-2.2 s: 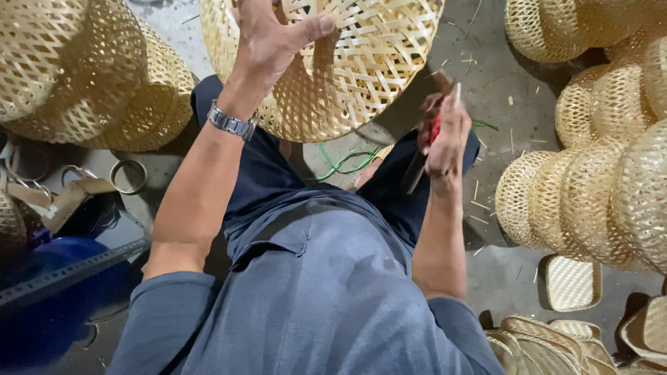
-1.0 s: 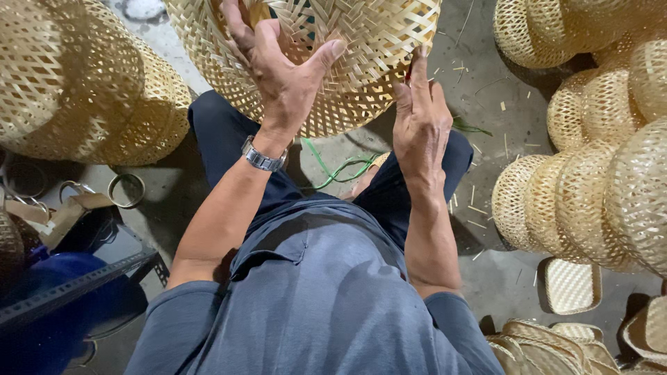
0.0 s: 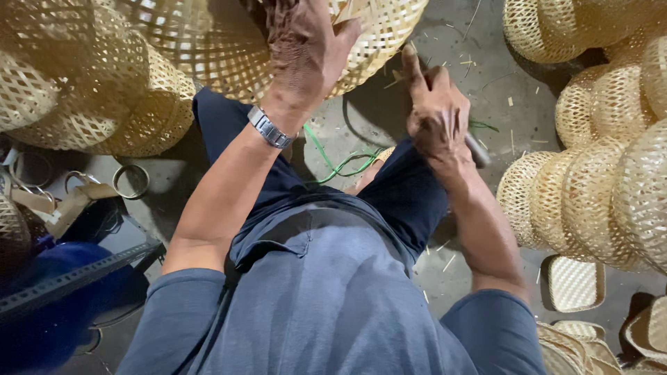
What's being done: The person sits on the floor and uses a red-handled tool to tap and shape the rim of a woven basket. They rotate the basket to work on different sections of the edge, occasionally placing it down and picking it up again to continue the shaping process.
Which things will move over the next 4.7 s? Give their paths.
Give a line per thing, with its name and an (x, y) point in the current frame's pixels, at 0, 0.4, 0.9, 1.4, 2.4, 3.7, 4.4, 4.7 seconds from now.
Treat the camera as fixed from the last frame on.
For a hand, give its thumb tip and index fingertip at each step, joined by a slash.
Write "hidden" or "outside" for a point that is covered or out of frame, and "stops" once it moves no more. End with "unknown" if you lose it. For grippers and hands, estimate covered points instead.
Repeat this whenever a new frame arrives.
round woven bamboo basket: (271, 21) (298, 15) (315, 13) (308, 16) (306, 18) (344, 50) (353, 59) (352, 45)
red-handled tool: (467, 141) (366, 97) (432, 100) (413, 62) (412, 63) (453, 157) (441, 160) (415, 169)
left hand: (369, 16)/outside (370, 25)/outside (367, 15)/outside (365, 26)/outside (378, 43)/(318, 9) (348, 48)/(323, 9) (340, 36)/(339, 32) (347, 22)/(333, 9)
right hand: (417, 86)/(413, 47) (368, 105)/(368, 87) (418, 91)/(466, 57) (406, 70)/(438, 30) (403, 63)/(461, 20) (459, 108)/(485, 79) (466, 112)/(459, 88) (424, 117)/(461, 78)

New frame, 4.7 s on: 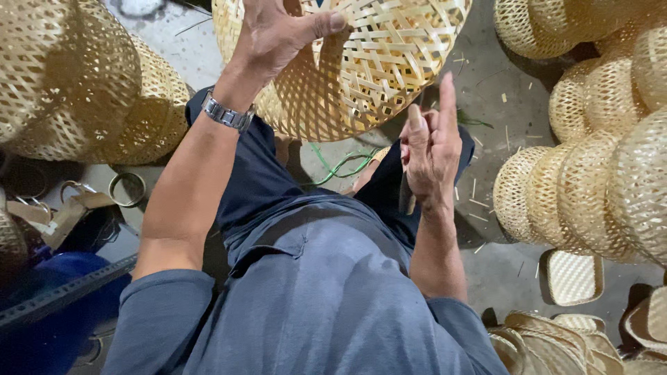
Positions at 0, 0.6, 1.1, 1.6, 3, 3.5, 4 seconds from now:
round woven bamboo basket: (342, 47) (328, 29) (318, 24) (317, 26) (332, 40) (335, 45) (334, 52)
red-handled tool: (407, 167) (409, 136) (406, 134) hidden (436, 113) (443, 110) (429, 122)
left hand: (335, 25)/(322, 12) (351, 34)/(305, 15) (358, 45)/(305, 20) (340, 33)/(294, 25) unknown
right hand: (414, 116)/(449, 76) (427, 88)/(456, 50) (422, 79)/(444, 48) (458, 92)/(475, 68) (417, 101)/(420, 90) (418, 90)/(431, 78) (406, 106)/(421, 87)

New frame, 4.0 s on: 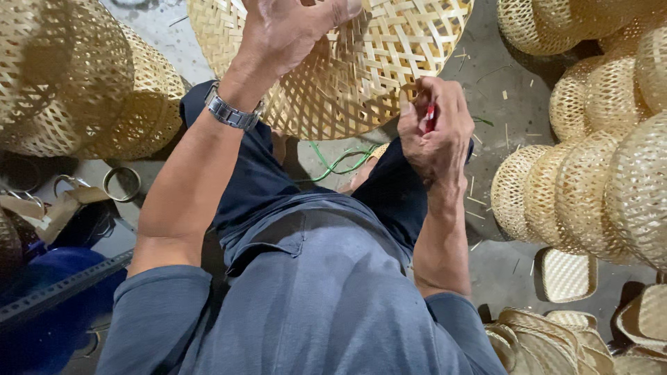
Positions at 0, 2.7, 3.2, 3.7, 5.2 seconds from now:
round woven bamboo basket: (331, 44) (349, 25) (342, 31) (345, 23) (342, 17)
red-handled tool: (429, 117) (453, 118) (427, 112) (430, 103) (459, 96)
left hand: (344, 3)/(351, 1) (338, 15)/outside unknown
right hand: (405, 100)/(422, 80) (440, 104)/(436, 82) (404, 95)/(413, 76) (403, 89)/(415, 75) (441, 90)/(446, 67)

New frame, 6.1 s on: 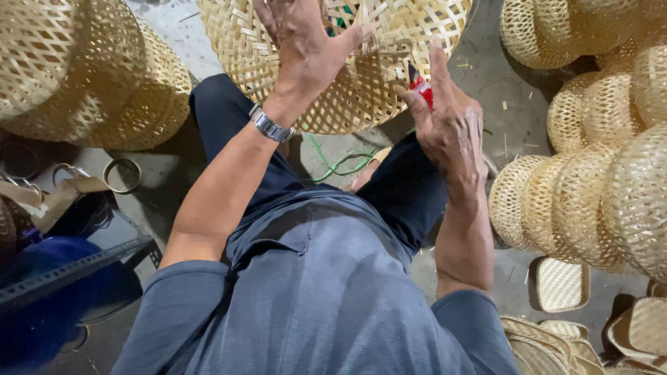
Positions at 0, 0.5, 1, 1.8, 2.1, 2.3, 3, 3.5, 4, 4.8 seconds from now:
round woven bamboo basket: (336, 36) (335, 34) (335, 33) (331, 36) (337, 36) (337, 37) (333, 23) (346, 16) (334, 9) (337, 12)
red-handled tool: (421, 92) (412, 83) (408, 82) (479, 83) (429, 99) (421, 90) (457, 82) (468, 70) (461, 103) (434, 77)
left hand: (365, 27)/outside (361, 27)/outside (363, 29)/outside (352, 32)/(316, 2) (355, 35)/(316, 20) (358, 38)/outside (359, 30)/outside (351, 39)/(316, 9) (355, 46)/(317, 8) (365, 60)/(322, 22)
right hand: (404, 93)/(442, 43) (397, 91)/(419, 40) (394, 89)/(410, 45) (469, 74)/(496, 42) (411, 93)/(454, 45) (402, 93)/(438, 40) (442, 78)/(486, 39) (456, 61)/(510, 15) (475, 66)/(493, 32) (432, 69)/(482, 28)

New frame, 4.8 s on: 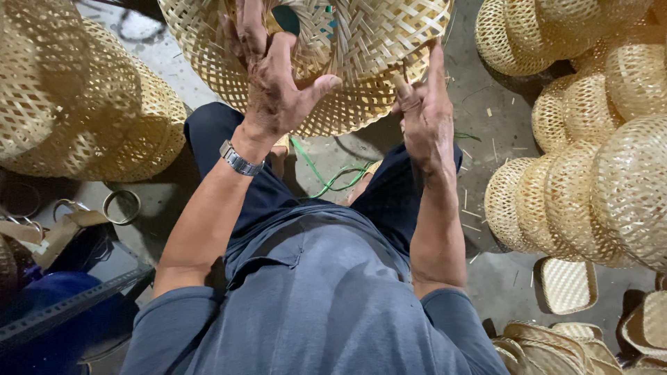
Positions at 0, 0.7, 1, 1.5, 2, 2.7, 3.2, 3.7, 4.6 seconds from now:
round woven bamboo basket: (310, 36) (311, 39) (324, 44) (336, 37) (310, 52) (329, 54) (340, 75) (334, 80) (322, 71)
red-handled tool: (406, 89) (414, 170) (427, 132) (407, 151) (370, 181) (459, 105) (459, 106) (448, 104) (433, 126)
left hand: (339, 78)/(298, 46) (330, 73)/(292, 40) (330, 71)/(291, 47) (331, 42)/(295, 41) (340, 51)/(298, 53) (330, 80)/(299, 46) (324, 104)/(297, 39) (319, 108)/(287, 67) (322, 64)/(291, 49)
right hand: (402, 81)/(445, 40) (418, 94)/(455, 65) (447, 92)/(440, 78) (418, 120)/(399, 112) (377, 150)/(365, 152) (427, 100)/(444, 76) (409, 123)/(432, 74) (400, 125)/(418, 83) (391, 121)/(410, 101)

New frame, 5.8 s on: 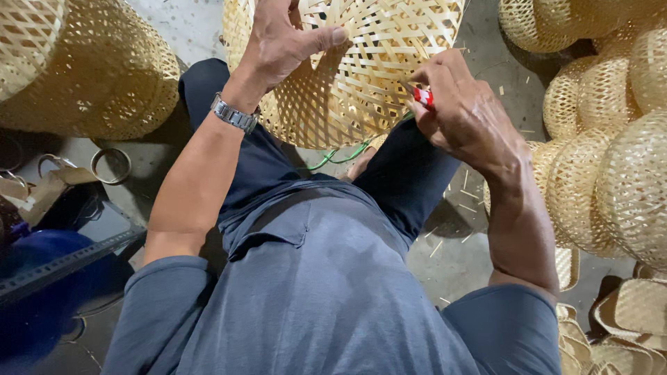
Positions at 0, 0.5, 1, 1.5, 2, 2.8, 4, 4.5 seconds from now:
round woven bamboo basket: (344, 57) (344, 55) (344, 32) (325, 22) (325, 20) (321, 12) outside outside
red-handled tool: (423, 97) (425, 99) (449, 102) (411, 99) (410, 89) (417, 79) (370, 68) (394, 80)
left hand: (343, 38)/(327, 13) (341, 41)/(317, 22) (330, 8)/outside (344, 8)/outside (341, 9)/outside (338, 12)/(298, 10) outside outside
right hand: (415, 105)/(419, 79) (409, 103)/(418, 81) (427, 92)/(438, 58) (402, 93)/(445, 53) (397, 86)/(445, 47) (399, 71)/(439, 36) (366, 76)/(387, 33) (378, 81)/(431, 26)

